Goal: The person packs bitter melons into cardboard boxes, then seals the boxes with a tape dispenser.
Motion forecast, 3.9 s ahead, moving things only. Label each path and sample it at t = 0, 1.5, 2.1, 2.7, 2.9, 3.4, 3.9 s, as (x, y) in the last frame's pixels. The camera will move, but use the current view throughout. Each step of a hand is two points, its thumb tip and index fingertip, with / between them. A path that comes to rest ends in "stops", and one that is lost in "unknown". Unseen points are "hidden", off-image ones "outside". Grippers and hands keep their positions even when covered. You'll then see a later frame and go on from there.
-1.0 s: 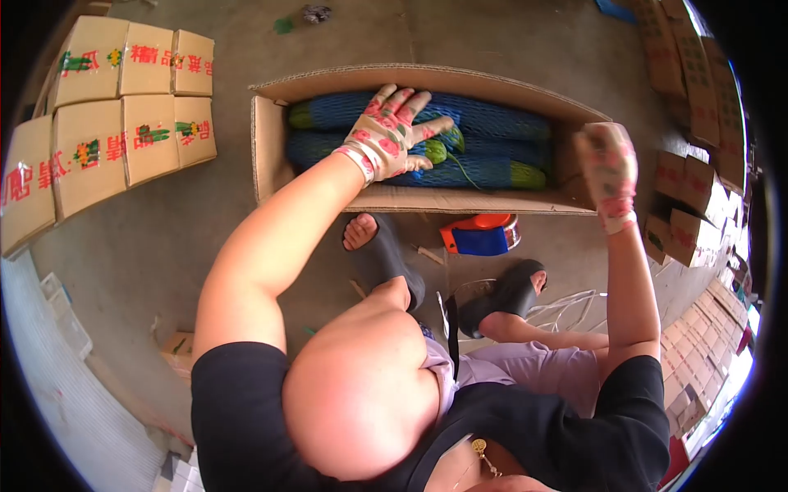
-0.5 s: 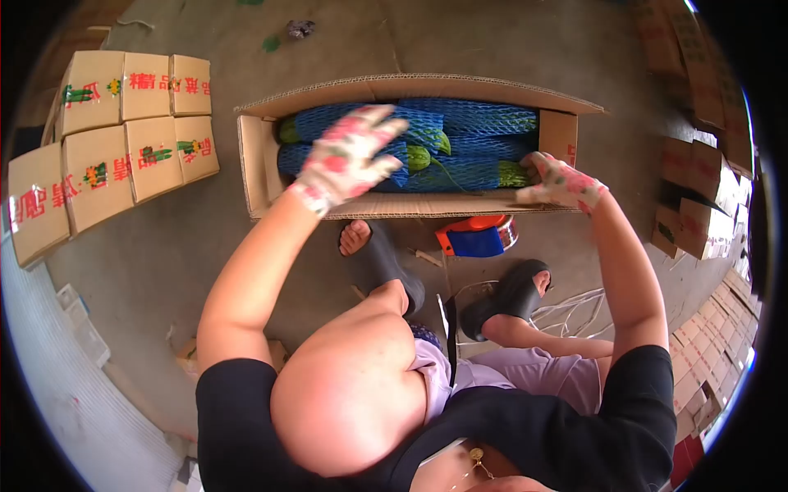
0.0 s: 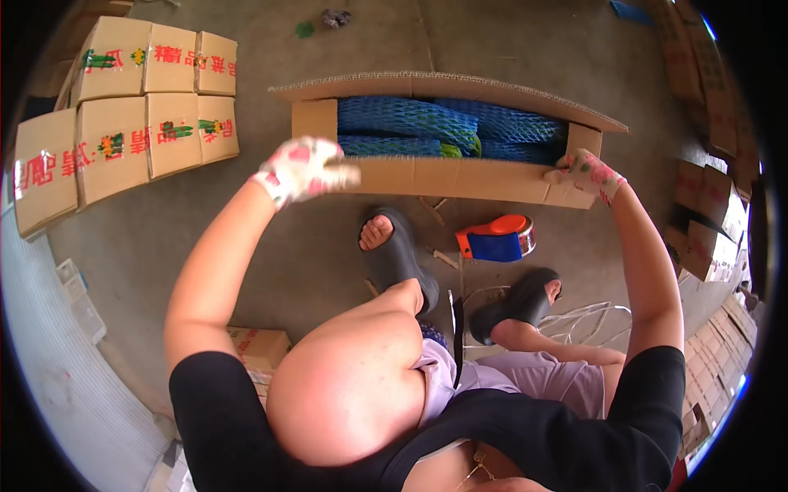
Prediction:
long cardboard box of bitter melons: (443, 138) (443, 136) (449, 136) (453, 116) stops
orange and blue tape dispenser: (496, 240) (496, 240) (483, 246) (426, 110) (391, 121) (415, 108) (421, 110)
left hand: (355, 178)/(332, 153) (431, 186)/(454, 130) (433, 185)/(454, 127) (447, 184)/(439, 137) (385, 176)/(369, 117) (326, 122)/(347, 108) (381, 143)/(362, 108)
right hand: (549, 180)/(557, 172) (472, 128)/(488, 94) (502, 265)/(481, 225) (443, 136)/(404, 91) (413, 147)/(363, 112) (416, 126)/(420, 68) (417, 133)/(423, 90)

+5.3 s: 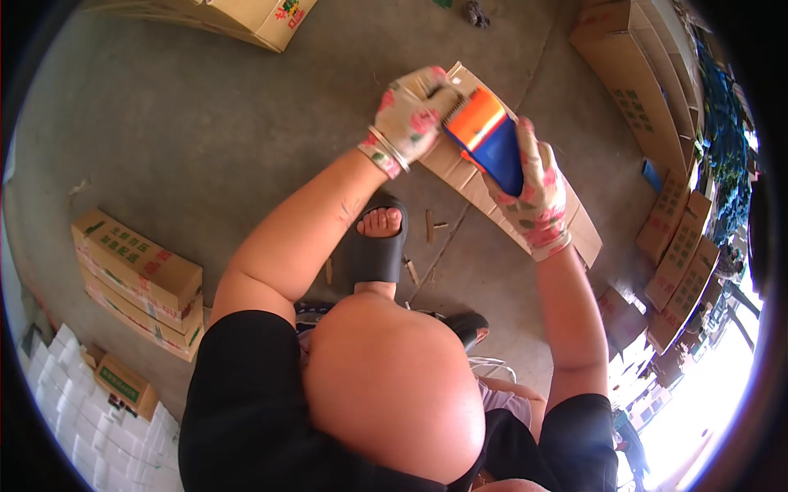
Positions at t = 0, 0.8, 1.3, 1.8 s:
long cardboard box of bitter melons: (499, 162) (499, 162) (507, 173) (510, 183)
orange and blue tape dispenser: (488, 139) (508, 158) (509, 157) (556, 222)
left hand: (459, 93)/(453, 102) (408, 98)/(401, 95) (452, 104)/(428, 80) (442, 100)/(421, 80)
right hand: (494, 173)/(518, 116) (523, 198)/(518, 147) (520, 194)/(518, 145) (557, 251)/(556, 209)

